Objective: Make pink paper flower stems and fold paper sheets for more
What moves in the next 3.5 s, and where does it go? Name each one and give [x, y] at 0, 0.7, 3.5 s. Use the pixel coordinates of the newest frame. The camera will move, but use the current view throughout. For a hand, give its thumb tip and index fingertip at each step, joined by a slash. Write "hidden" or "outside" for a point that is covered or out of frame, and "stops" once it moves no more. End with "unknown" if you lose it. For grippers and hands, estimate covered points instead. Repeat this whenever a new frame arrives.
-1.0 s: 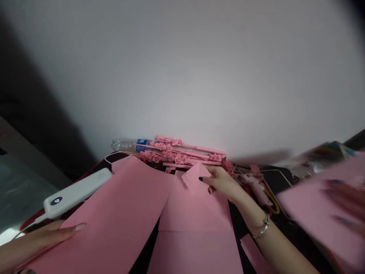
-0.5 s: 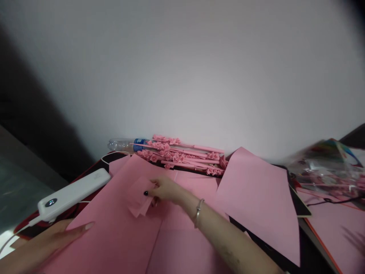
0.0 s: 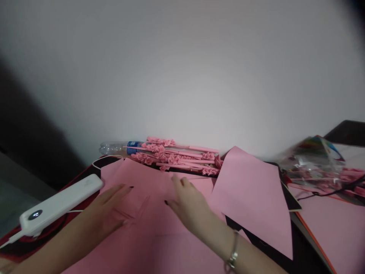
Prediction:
stack of large pink sheets: [123, 228] [131, 209] [131, 209]
small pink paper squares: [132, 205] [146, 206] [146, 206]
single large pink sheet: [254, 198] [254, 198] [221, 223]
left hand: [127, 216]/[137, 188] [138, 211]/[144, 190] [179, 192]/[185, 187]
right hand: [169, 201]/[171, 183] [276, 228]/[276, 217] [248, 208]/[239, 202]

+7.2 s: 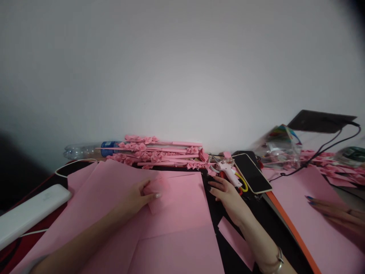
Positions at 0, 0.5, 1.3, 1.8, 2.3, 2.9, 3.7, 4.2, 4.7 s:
small pink paper squares: [161, 195] [161, 195] [175, 196] [183, 192] [184, 193] [180, 193] [176, 190] [176, 191] [188, 197]
pink half sheets: [178, 205] [179, 203] [190, 202] stops
orange paper sheet: hidden hidden [352, 159] [352, 159] [352, 159] [352, 159] [321, 190] [301, 209] [319, 226]
left hand: [160, 192]/[160, 184] [160, 192]/[160, 183] [171, 197]/[175, 187] [176, 193]/[173, 194] [178, 194]/[177, 197] [177, 194]/[167, 208] [173, 190]/[160, 206] [173, 192]/[163, 202] [183, 199]/[176, 211]
right hand: [209, 187]/[212, 176] [194, 196]/[196, 198] [195, 193]/[196, 185] [192, 194]/[189, 194] [190, 194]/[185, 195] [192, 210]/[192, 199] unknown

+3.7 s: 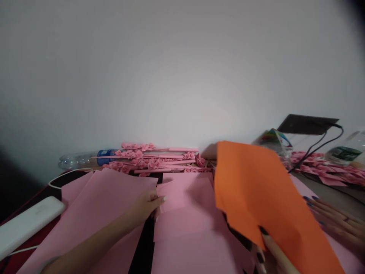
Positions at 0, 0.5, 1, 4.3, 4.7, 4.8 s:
stack of large pink sheets: [100, 219] [100, 219] [100, 219] [83, 230] [77, 235] [74, 236]
small pink paper squares: [173, 196] [173, 198] [185, 203] [209, 163] stops
orange paper sheet: [306, 190] [290, 210] [297, 223] stops
left hand: [170, 197]/[157, 214] [170, 199]/[161, 209] [180, 206]/[174, 218] [133, 223]/[137, 228] [125, 212]/[126, 222] [127, 211]/[127, 224]

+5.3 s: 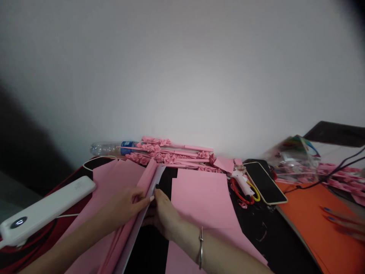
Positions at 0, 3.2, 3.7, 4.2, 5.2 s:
stack of large pink sheets: [111, 211] [126, 210] [133, 216] [151, 168] [136, 149]
white paper sheet: [140, 217] [322, 243] stops
left hand: [152, 195]/[138, 205] [170, 206]/[167, 206] [139, 179]/[137, 170] [130, 161]/[130, 164] [116, 143]/[115, 141]
right hand: [157, 190]/[146, 194] [158, 185]/[157, 198] [167, 198]/[159, 190] [184, 156]/[177, 151] [181, 130]/[177, 133]

